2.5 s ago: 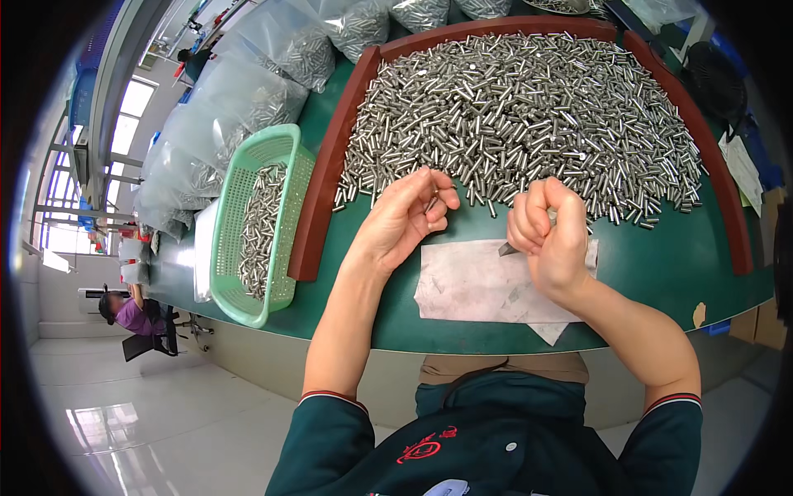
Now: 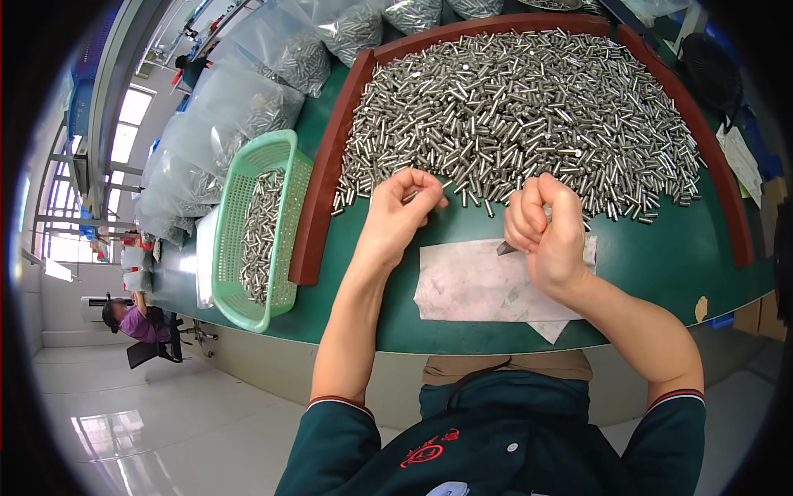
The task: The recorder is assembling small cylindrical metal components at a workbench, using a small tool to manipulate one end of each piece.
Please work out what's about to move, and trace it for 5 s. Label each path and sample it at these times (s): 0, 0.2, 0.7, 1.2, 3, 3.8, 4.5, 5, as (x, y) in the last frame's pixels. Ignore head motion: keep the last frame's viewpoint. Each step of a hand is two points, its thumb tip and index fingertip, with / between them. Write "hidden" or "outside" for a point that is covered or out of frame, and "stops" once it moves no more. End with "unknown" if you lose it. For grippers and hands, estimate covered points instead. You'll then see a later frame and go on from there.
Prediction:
handful of small metal cylinders: (410, 196) hidden hidden hidden hidden hidden hidden (455, 250)
small metal cylinder: hidden hidden hidden hidden hidden (454, 192) (494, 241) (488, 248)
left hand: (433, 189)/(434, 187) (434, 187)/(442, 182) (436, 189)/(448, 187) (441, 188)/(453, 187) (438, 185)/(443, 195) (445, 188)/(451, 198) (482, 244)/(472, 241) (475, 252)/(465, 250)

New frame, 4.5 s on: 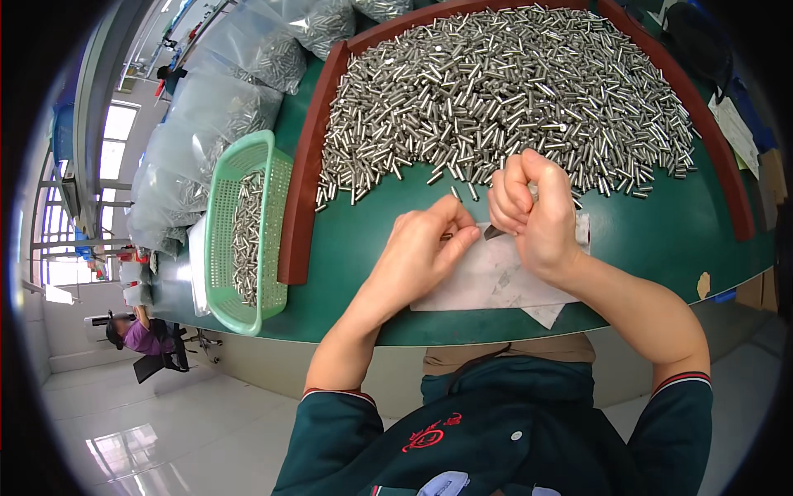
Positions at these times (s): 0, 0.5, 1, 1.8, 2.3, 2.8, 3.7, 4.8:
handful of small metal cylinders: hidden (441, 237) (439, 238) (420, 222) (407, 211) (409, 209) (413, 205) hidden
small metal cylinder: (456, 195) (456, 195) (456, 195) (456, 195) (456, 195) (451, 194) (421, 181) hidden
left hand: (469, 230)/(458, 227) (462, 238)/(452, 237) (462, 237)/(453, 236) (465, 243)/(450, 237) (406, 168)/(420, 188) (447, 196)/(436, 198) (411, 167)/(428, 185) (430, 188)/(409, 190)
right hand: (521, 154)/(528, 204) (524, 159)/(529, 209) (525, 160)/(527, 211) (517, 159)/(514, 216) (517, 161)/(521, 212) unknown

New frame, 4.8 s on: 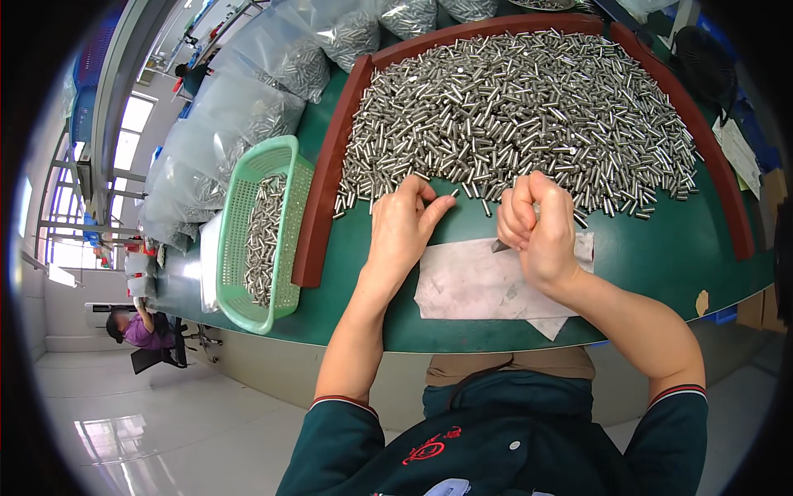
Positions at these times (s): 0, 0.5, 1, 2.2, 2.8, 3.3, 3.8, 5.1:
small metal cylinder: (454, 193) (436, 194) (453, 198) (488, 258) (488, 259) (488, 259) (486, 260) hidden
left hand: (446, 203)/(426, 203) (424, 183)/(431, 189) (445, 200)/(452, 194) (479, 265)/(465, 258) (479, 264)/(465, 260) (478, 266)/(464, 261) (478, 267)/(467, 258) (446, 197)/(427, 189)

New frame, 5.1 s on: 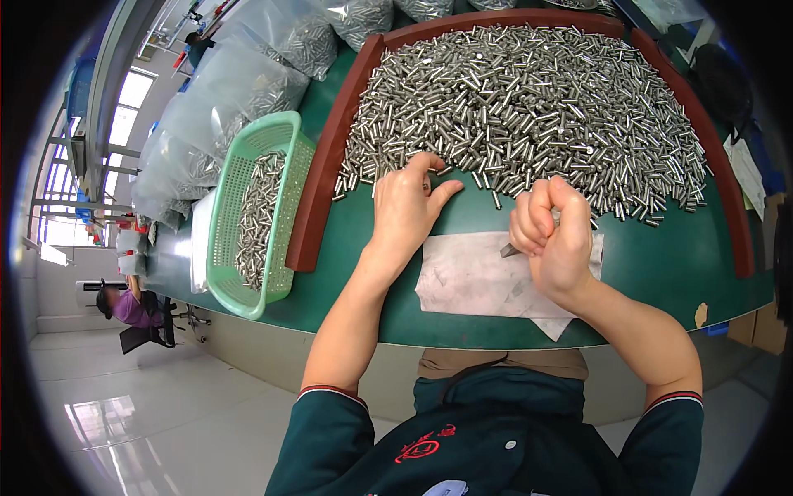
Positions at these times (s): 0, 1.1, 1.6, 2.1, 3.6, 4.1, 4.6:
small metal cylinder: (444, 171) (461, 177) hidden hidden hidden hidden hidden
left hand: (454, 186)/(434, 176) (452, 177)/(465, 175) (413, 153)/(422, 183) (438, 173)/(420, 171) (449, 177)/(461, 177) (413, 153)/(418, 171) (441, 173)/(438, 176)

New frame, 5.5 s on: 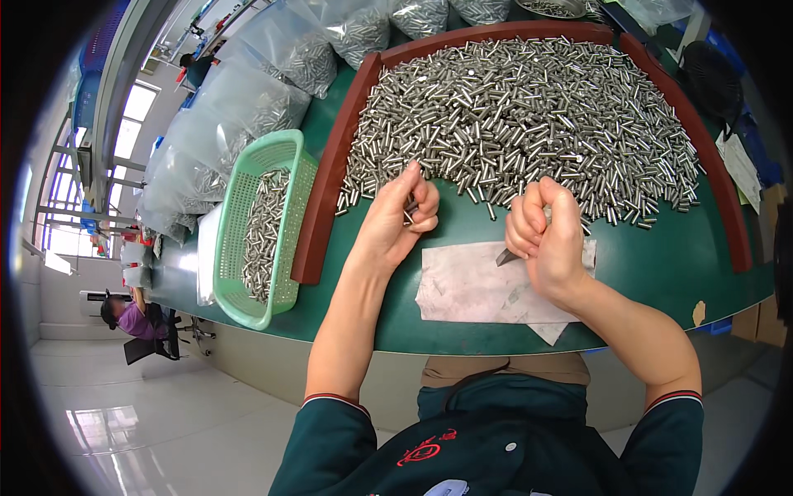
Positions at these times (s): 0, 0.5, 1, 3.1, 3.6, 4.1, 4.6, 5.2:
left hand: (414, 168)/(425, 191) (461, 195)/(451, 188) (448, 191)/(455, 178) (478, 257)/(468, 249) (476, 255)/(466, 251) (478, 254)/(466, 248) (418, 180)/(432, 192) (439, 187)/(434, 194)

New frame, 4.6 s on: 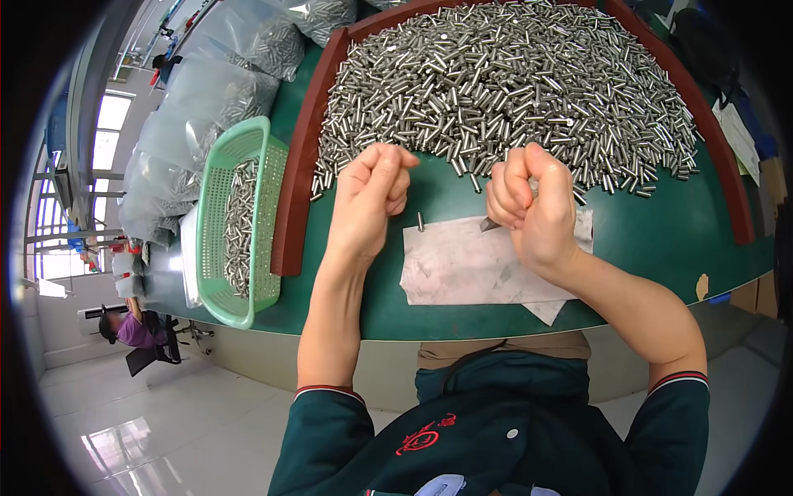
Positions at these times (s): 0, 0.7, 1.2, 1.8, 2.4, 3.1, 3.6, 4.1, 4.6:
handful of small metal cylinders: hidden hidden hidden (391, 210) (220, 201) hidden hidden hidden hidden
small metal cylinder: hidden (420, 156) (438, 160) hidden hidden hidden hidden hidden hidden
left hand: (392, 154)/(408, 166) (414, 159)/(410, 168) (426, 160)/(440, 158) (421, 211)/(399, 210) (231, 175)/(230, 178) (388, 169)/(373, 170) (416, 180)/(414, 174) (423, 182)/(422, 180) (421, 171)/(428, 178)

